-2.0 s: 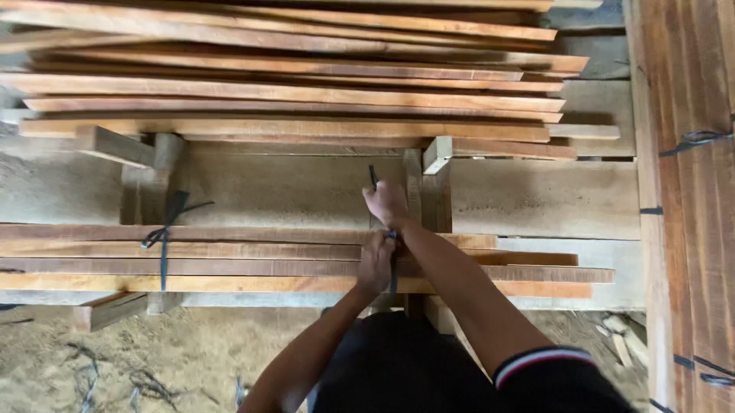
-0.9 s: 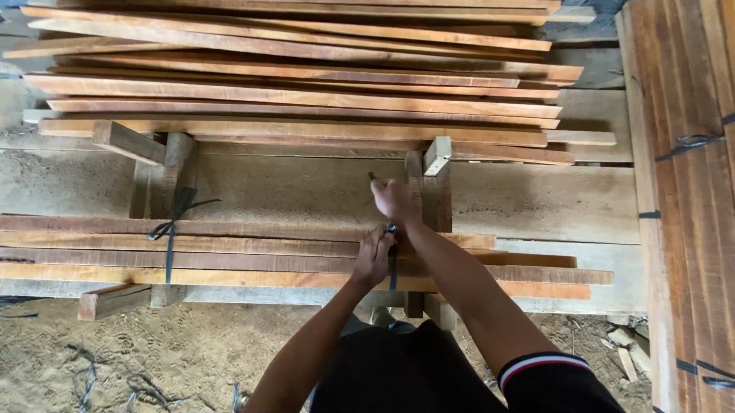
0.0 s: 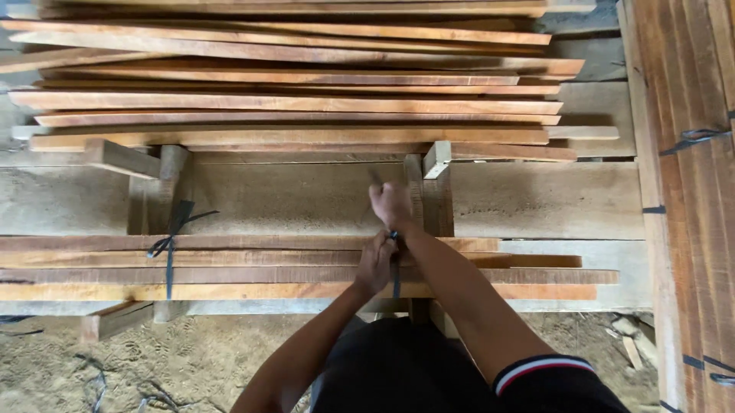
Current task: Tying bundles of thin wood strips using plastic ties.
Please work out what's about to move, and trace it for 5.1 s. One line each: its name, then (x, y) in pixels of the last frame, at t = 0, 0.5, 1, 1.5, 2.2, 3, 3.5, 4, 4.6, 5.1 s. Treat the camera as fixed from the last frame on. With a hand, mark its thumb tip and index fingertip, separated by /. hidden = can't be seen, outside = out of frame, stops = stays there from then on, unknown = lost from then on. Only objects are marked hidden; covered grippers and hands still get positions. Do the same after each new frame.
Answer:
black plastic tie: (394, 239) (388, 249) (385, 257) (381, 251) (392, 242) (388, 234) (390, 239) (393, 243) (392, 242) (395, 236)
left hand: (393, 237)/(399, 249) (380, 203)/(382, 232) (371, 206)/(373, 213) (381, 221)/(373, 237) (393, 228)/(389, 235) (391, 234)/(389, 230) (390, 232)/(387, 228) (393, 241)/(382, 231) (392, 231)/(374, 230) (392, 234)/(379, 230)
right hand: (372, 189)/(379, 203) (402, 242)/(408, 244) (397, 270)/(378, 247) (388, 269)/(373, 246) (414, 247)/(403, 218) (389, 239)/(389, 223) (395, 250)/(391, 237) (397, 248)/(395, 235) (395, 236)/(399, 238) (394, 220)/(410, 221)

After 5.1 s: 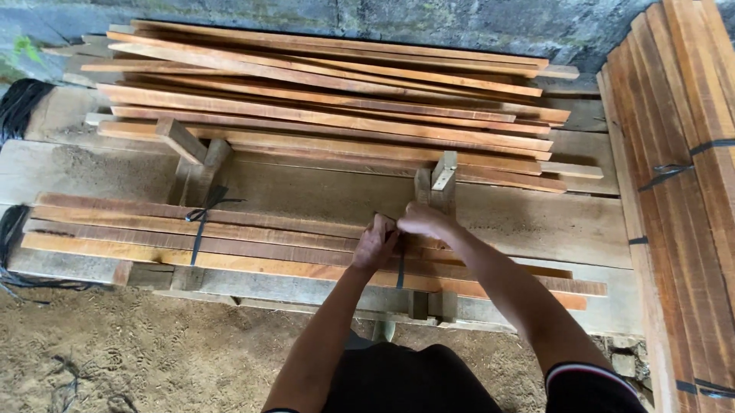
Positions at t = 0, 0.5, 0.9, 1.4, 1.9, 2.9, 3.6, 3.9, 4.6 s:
left hand: (399, 232)/(388, 227) (407, 241)/(395, 233) (399, 236)/(394, 237) (399, 238)/(396, 237) (402, 243)/(394, 243) (406, 241)/(393, 237) (406, 237)/(399, 247) (404, 238)/(396, 251) (402, 240)/(395, 251)
right hand: (401, 226)/(415, 231) (401, 224)/(404, 229) (403, 224)/(402, 227) (403, 225)/(400, 219) (421, 228)/(422, 228) (406, 205)/(401, 210) (398, 199)/(398, 207) (398, 191)/(396, 204) (402, 199)/(404, 205)

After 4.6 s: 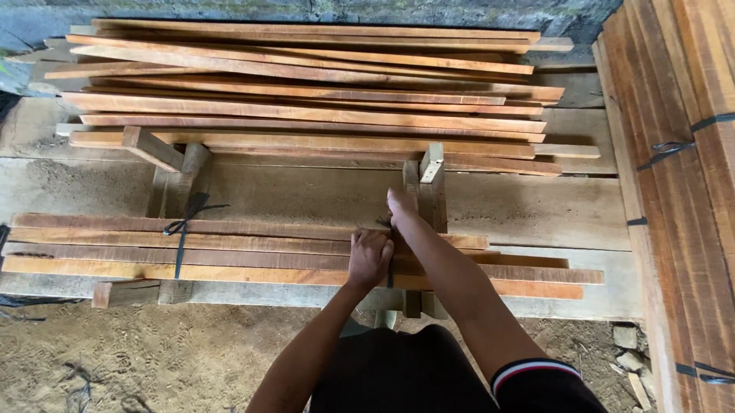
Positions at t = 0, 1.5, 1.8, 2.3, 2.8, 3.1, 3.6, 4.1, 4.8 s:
bundle of thin wood strips: (293, 254) (280, 264) (266, 258) (279, 247) (284, 249) (292, 224) (280, 211) (278, 211) (283, 213)
black plastic tie: (390, 233) hidden (376, 238) (376, 238) (384, 238) (386, 234) (390, 227) (395, 219) (404, 221)
left hand: (393, 240)/(387, 251) (253, 242)/(239, 229) (219, 251)/(209, 224) (223, 269)/(222, 228) (221, 268)/(227, 223) (224, 224)/(240, 197) (207, 217)/(197, 188) (224, 216)/(227, 186) (231, 215)/(231, 188)
right hand: (393, 192)/(395, 199) (343, 244)/(354, 225) (336, 263)/(353, 231) (372, 265)/(359, 233) (379, 270)/(365, 232) (388, 240)/(377, 214) (375, 225)/(376, 191) (317, 228)/(329, 200) (323, 228)/(331, 200)

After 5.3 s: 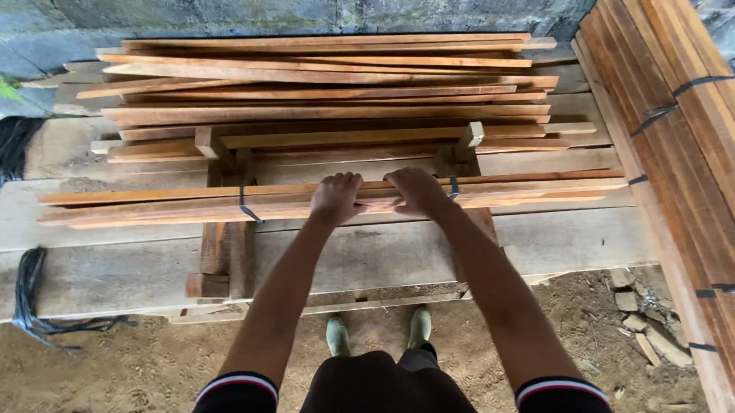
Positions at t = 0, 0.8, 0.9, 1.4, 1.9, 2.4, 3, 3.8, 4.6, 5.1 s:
black plastic tie: (454, 187) (446, 191) (447, 191) (450, 193) (450, 191) (455, 190) (461, 192) (454, 189) (449, 190) (407, 178)
left hand: (360, 212)/(354, 186) (405, 207)/(400, 182) (416, 206)/(413, 181) (407, 211)/(407, 188) (408, 210)/(408, 185) (410, 210)/(415, 183) (282, 219)/(283, 185) (277, 220)/(279, 187) (273, 216)/(275, 187) (177, 222)/(164, 193)
right hand: (398, 209)/(389, 180) (489, 205)/(487, 179) (491, 205)/(487, 176) (490, 203)/(492, 177) (491, 203)/(495, 178) (447, 210)/(454, 177) (369, 212)/(369, 186) (363, 211)/(364, 189) (309, 214)/(323, 192) (232, 217)/(248, 188)

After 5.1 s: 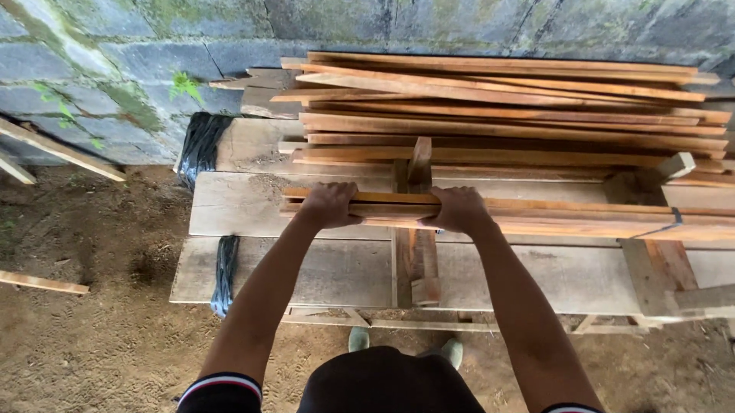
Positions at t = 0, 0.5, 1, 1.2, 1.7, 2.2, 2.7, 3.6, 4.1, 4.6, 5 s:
bundle of thin wood strips: (528, 218) (522, 222) (521, 222) (519, 220) (512, 213) (504, 208) (501, 209) (521, 217) (535, 222) (541, 231) (535, 230)
black plastic tie: (676, 218) (668, 222) (674, 227) (670, 224) (664, 212) (650, 203) (648, 204) (666, 218) (673, 222) (675, 236) (668, 231)
left hand: (356, 223)/(349, 194) (342, 214)/(331, 202) (280, 184)/(302, 181) (280, 176)/(297, 180) (275, 182)/(294, 177) (266, 194)/(283, 195) (268, 196)/(279, 197) (342, 189)/(331, 197) (324, 188)/(319, 200) (473, 222)/(451, 208) (474, 228)/(452, 210)
right hand: (421, 225)/(432, 200) (423, 227)/(440, 205) (349, 223)/(375, 198) (350, 220)/(370, 192) (343, 212)/(356, 186) (346, 218)/(352, 184) (336, 217)/(352, 190) (345, 209)/(352, 190) (447, 233)/(457, 206) (475, 239)/(481, 214) (579, 247)/(587, 222)

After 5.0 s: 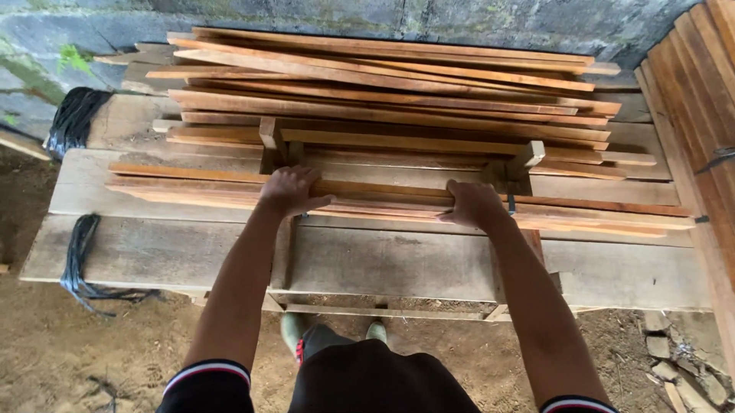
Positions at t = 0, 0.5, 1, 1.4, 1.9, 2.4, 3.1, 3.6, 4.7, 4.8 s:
bundle of thin wood strips: (396, 203) (400, 205) (402, 209) (397, 229) (393, 204) (391, 202) (383, 211) (386, 203) (391, 204) (391, 205)
black plastic tie: (511, 203) (514, 207) (520, 210) (517, 227) (496, 214) (494, 209) (490, 212) (488, 209) (492, 210) (495, 213)
left hand: (332, 200)/(313, 182) (344, 214)/(352, 185) (349, 215)/(356, 186) (346, 238)/(351, 209) (349, 209)/(346, 181) (378, 195)/(379, 178) (356, 179)/(346, 197) (350, 187)/(344, 174) (328, 217)/(355, 190) (326, 222)/(355, 192)
right hand: (440, 220)/(453, 197) (446, 221)/(448, 196) (449, 222)/(453, 198) (442, 242)/(452, 221) (436, 216)/(449, 188) (398, 203)/(411, 177) (419, 183)/(437, 205) (430, 200)/(437, 179) (447, 222)/(440, 190) (446, 231)/(442, 194)

